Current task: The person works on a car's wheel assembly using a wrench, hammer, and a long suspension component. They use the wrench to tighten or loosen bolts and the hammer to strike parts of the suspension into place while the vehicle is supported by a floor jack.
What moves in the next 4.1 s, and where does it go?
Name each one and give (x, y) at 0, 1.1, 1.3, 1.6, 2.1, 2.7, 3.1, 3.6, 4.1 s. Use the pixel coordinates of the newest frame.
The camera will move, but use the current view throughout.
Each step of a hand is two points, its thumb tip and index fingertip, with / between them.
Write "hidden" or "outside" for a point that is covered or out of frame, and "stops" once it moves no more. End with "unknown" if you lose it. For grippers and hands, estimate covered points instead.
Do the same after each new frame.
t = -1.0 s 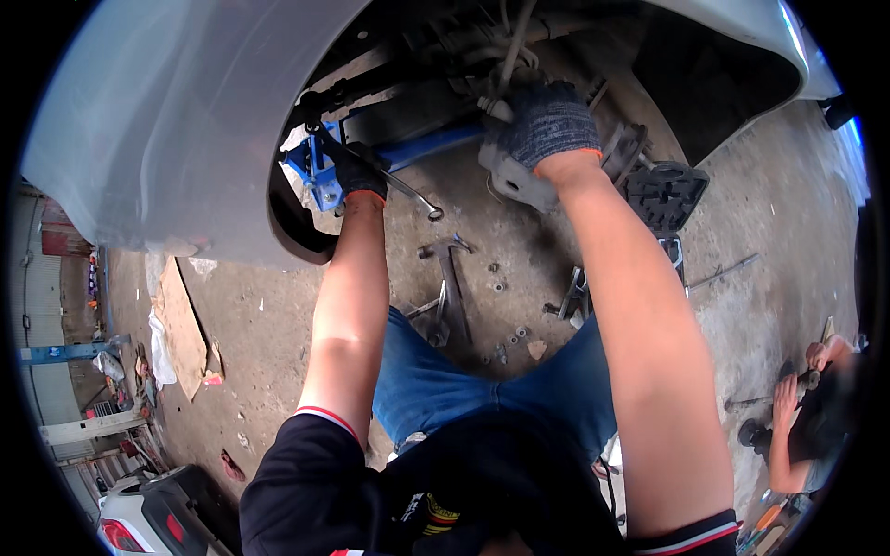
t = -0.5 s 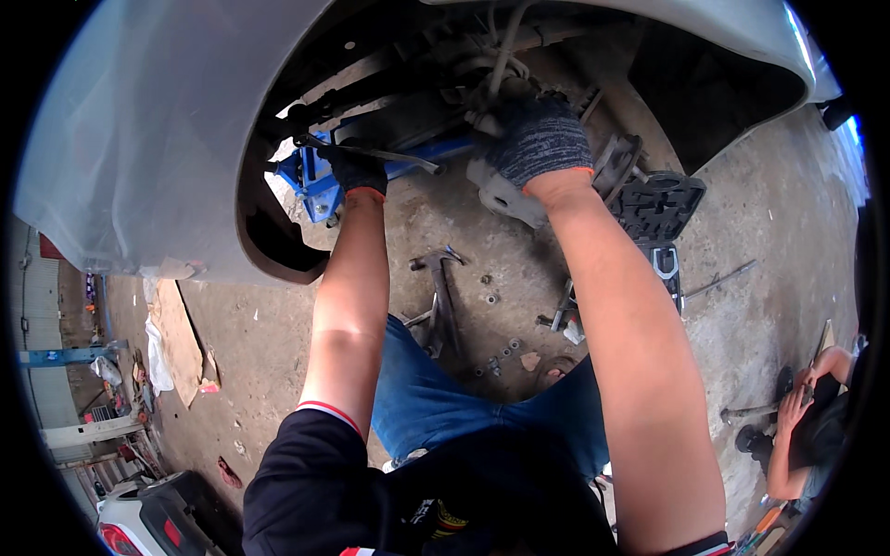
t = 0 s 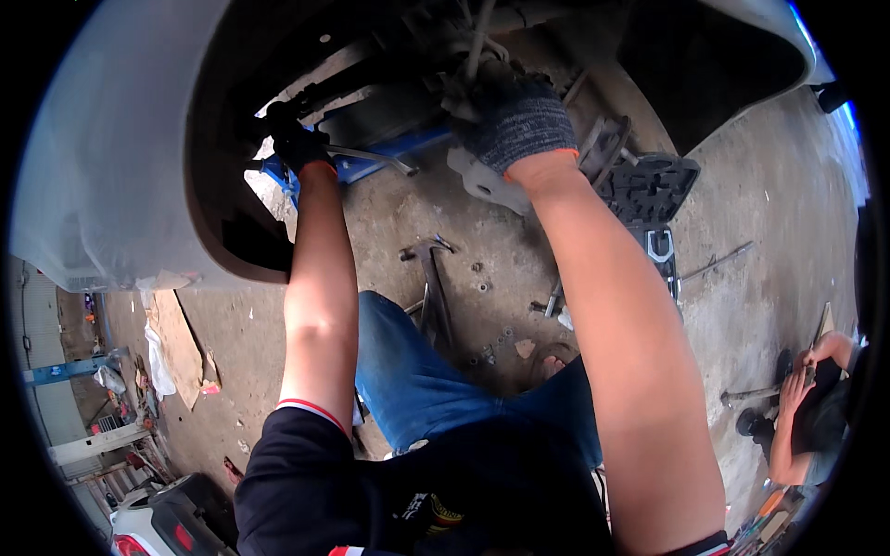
long offset box-end wrench: (341, 150) (346, 140) (342, 147) (346, 134) (344, 141) (323, 144) (330, 149) (335, 149) (326, 154)
claw hammer: (432, 278) (424, 279) (429, 280) (432, 285) (400, 194) (385, 183) (476, 165) (415, 189) (424, 148)
left hand: (280, 115)/(285, 108) (318, 121)/(297, 120) (312, 124)/(295, 121) (324, 112)/(314, 112) (315, 120)/(305, 126) (293, 133)/(274, 125) stops
right hand: (456, 114)/(467, 82) (420, 299)/(434, 293) (424, 298)/(421, 302) (424, 292)/(426, 303) (381, 211)/(392, 205) (377, 201)/(385, 198) (390, 174)/(403, 162) (389, 211)/(395, 207) (371, 172)/(379, 149)

